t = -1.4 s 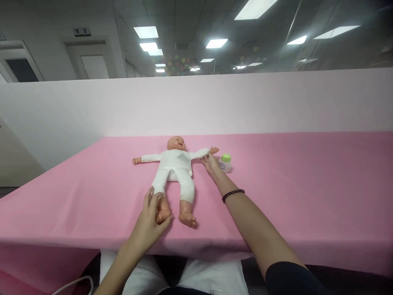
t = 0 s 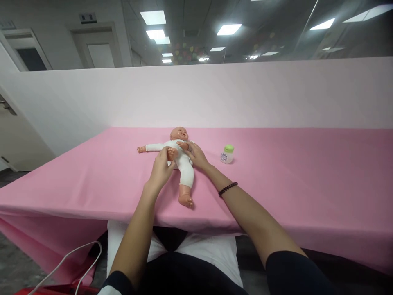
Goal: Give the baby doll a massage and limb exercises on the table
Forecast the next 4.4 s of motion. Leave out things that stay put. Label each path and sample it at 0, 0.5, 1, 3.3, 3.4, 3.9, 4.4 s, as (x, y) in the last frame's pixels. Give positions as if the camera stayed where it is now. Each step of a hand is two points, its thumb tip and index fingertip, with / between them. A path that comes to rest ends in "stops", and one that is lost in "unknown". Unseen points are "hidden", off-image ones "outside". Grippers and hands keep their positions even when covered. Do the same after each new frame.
left hand: (172, 161)/(174, 152) (152, 175)/(142, 165) (153, 187)/(146, 179) (175, 181)/(174, 165) (174, 174)/(172, 159) (175, 162)/(178, 151) (173, 160)/(177, 154)
right hand: (185, 150)/(182, 143) (205, 139)/(207, 137) unknown

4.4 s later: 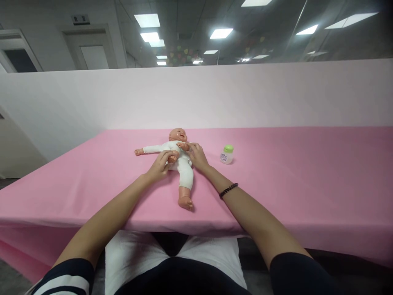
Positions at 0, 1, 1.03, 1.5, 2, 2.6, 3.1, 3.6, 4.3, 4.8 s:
left hand: (172, 162)/(176, 156) (141, 198)/(140, 187) (142, 198)/(141, 187) (178, 205)/(164, 188) (149, 177)/(142, 169) (157, 160)/(160, 155) (153, 187)/(149, 178) (151, 189)/(147, 182) (167, 159)/(167, 155) (160, 196)/(154, 186)
right hand: (188, 151)/(184, 144) (210, 149)/(213, 144) (210, 149)/(212, 145) (209, 150)/(211, 146) (211, 140)/(212, 139) (185, 152)/(181, 145) (205, 139)/(208, 137) (211, 141)/(212, 140) (187, 151)/(184, 144) (206, 139)/(208, 139)

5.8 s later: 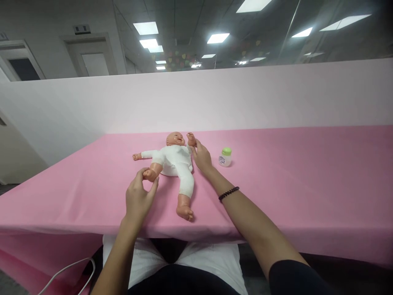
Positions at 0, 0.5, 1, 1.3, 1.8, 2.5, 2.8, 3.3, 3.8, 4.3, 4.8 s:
left hand: (157, 179)/(150, 171) (165, 172)/(162, 164) (154, 198)/(147, 194) (153, 206)/(147, 203) (158, 168)/(151, 168) (165, 162)/(158, 162) (153, 201)/(146, 200) (151, 210)/(146, 217) (149, 157)/(145, 152) (144, 152)/(138, 147) (169, 152)/(170, 146)
right hand: (192, 146)/(192, 140) (184, 155)/(183, 150) (201, 142)/(202, 141) (211, 152)/(208, 148) (202, 142)/(202, 141) (194, 145)/(193, 140) (209, 145)/(207, 144) (204, 152)/(199, 149) (182, 201)/(200, 183) (189, 205)/(194, 203) (174, 160)/(173, 151)

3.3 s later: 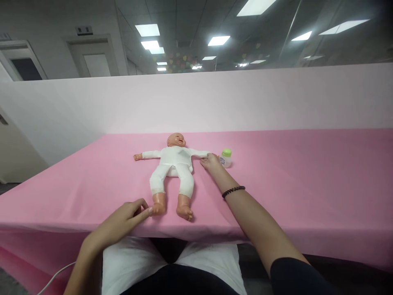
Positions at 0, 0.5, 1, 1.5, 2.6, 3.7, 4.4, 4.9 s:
left hand: (152, 210)/(147, 217) (150, 158)/(146, 152) (145, 152)/(139, 148) (170, 153)/(171, 147) (152, 147)/(149, 141) (150, 148)/(147, 146) (166, 157)/(170, 151) (152, 146)/(149, 142)
right hand: (204, 153)/(200, 151) (183, 201)/(201, 183) (189, 206)/(194, 204) (175, 161)/(174, 152) (191, 190)/(191, 178) (199, 210)/(192, 199) (181, 173)/(178, 166) (190, 185)/(187, 175)

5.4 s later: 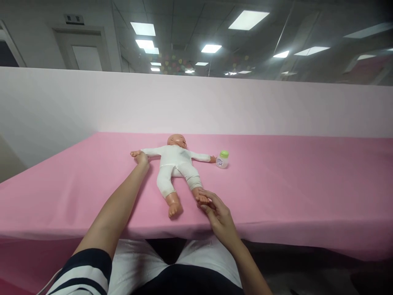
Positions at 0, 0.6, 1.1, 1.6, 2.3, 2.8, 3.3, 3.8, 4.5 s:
right hand: (204, 203)/(199, 192) (185, 175)/(179, 166) (205, 201)/(198, 189) (203, 195)/(197, 184) (183, 178)/(175, 168) (202, 201)/(194, 188) (203, 202)/(197, 189) (186, 175)/(182, 165) (208, 200)/(203, 189)

